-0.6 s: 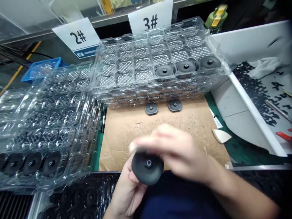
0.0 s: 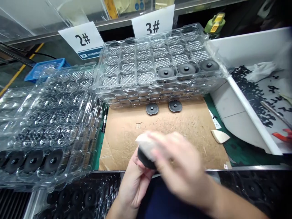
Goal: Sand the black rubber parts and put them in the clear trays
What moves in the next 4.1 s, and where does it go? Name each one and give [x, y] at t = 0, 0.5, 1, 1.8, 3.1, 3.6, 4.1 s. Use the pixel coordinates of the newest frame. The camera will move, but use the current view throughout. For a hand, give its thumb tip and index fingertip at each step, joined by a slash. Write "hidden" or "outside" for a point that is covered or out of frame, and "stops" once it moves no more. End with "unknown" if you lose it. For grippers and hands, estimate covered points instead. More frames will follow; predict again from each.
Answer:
black rubber disc: [146, 156] [139, 164] [138, 171] [137, 164] [137, 169] [146, 171] hidden
white wedge-shaped sanding sponge: [147, 145] [155, 172] [161, 146] [127, 173] [155, 136] [166, 145] [138, 158]
left hand: [142, 156]/[144, 139] [136, 174]/[139, 146] [133, 177]/[140, 150] [135, 171]/[137, 146] [133, 172]/[141, 147] [138, 178]/[148, 150] unknown
right hand: [162, 153]/[151, 138] [158, 173]/[143, 164] [166, 148]/[157, 140] [150, 184]/[132, 168] [161, 139]/[149, 132] [167, 156]/[156, 143] [157, 164]/[140, 163]

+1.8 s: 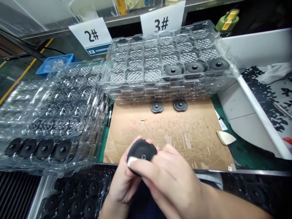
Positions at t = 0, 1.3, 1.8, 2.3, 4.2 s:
black rubber disc: [142, 156] [142, 161] [151, 163] hidden [150, 173]
white wedge-shaped sanding sponge: [134, 162] [160, 131] [172, 139] [145, 150] [127, 159]
left hand: [140, 162]/[142, 139] [138, 163]/[146, 141] [143, 169]/[152, 144] unknown
right hand: [155, 174]/[138, 158] [166, 135]/[154, 127] [172, 150]/[162, 137] [163, 156]/[146, 155] [151, 162]/[133, 158]

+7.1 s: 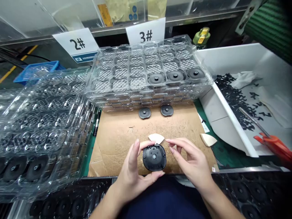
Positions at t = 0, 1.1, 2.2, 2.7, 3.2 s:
black rubber disc: [154, 158] [155, 170] [162, 166] [164, 166] [164, 176]
left hand: [158, 172]/[137, 141] [164, 196]/[142, 138] [169, 192]/[149, 138] [171, 189]/[153, 138] [169, 199]/[162, 143]
right hand: [172, 151]/[167, 143] [164, 179]/[165, 173] [171, 176]/[170, 168] [174, 179]/[171, 168] [176, 186]/[171, 177]

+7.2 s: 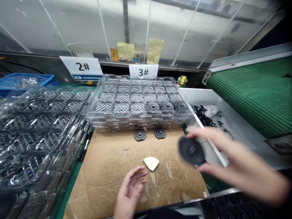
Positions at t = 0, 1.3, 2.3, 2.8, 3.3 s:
black rubber disc: [191, 151] [120, 189] [122, 194] [123, 198] [123, 192]
white wedge-shaped sanding sponge: [151, 163] [123, 193] [126, 196] [144, 169] [112, 200]
left hand: [140, 183]/[139, 169] [121, 194]/[123, 172] unknown
right hand: [202, 158]/[195, 130] [125, 199]/[112, 195] [143, 199]/[126, 202] [146, 170]/[138, 164] [141, 191]/[125, 194]

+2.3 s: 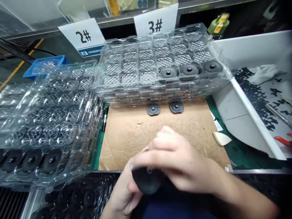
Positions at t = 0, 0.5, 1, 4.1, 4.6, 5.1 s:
black rubber disc: [132, 161] [132, 164] [134, 158] hidden [139, 155] [136, 159]
white wedge-shaped sanding sponge: [132, 164] [152, 141] [109, 166] [138, 147] [158, 137] [126, 178]
right hand: [150, 170]/[132, 169] [158, 142]/[150, 136] [150, 161]/[132, 161] [151, 150]/[137, 147] [160, 144]/[152, 133] [142, 181]/[124, 171]

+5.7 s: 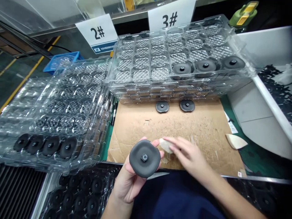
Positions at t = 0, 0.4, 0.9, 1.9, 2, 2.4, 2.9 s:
black rubber disc: [145, 158] [153, 163] [143, 159] [148, 146] [151, 147] [142, 159] [144, 180]
white wedge-shaped sanding sponge: [166, 145] [154, 150] [182, 181] [173, 145] [175, 140] [173, 139] [172, 137]
left hand: [132, 165]/[145, 141] [139, 169]/[149, 144] [133, 173]/[137, 140] [138, 150]/[143, 133] [141, 151]/[145, 133] [132, 164]/[140, 142] [129, 182]/[142, 149]
right hand: [171, 146]/[162, 139] [174, 157]/[163, 143] [187, 181]/[175, 170] [178, 143]/[170, 137] [177, 143]/[169, 135] [176, 143]/[168, 136] [175, 148]/[168, 142]

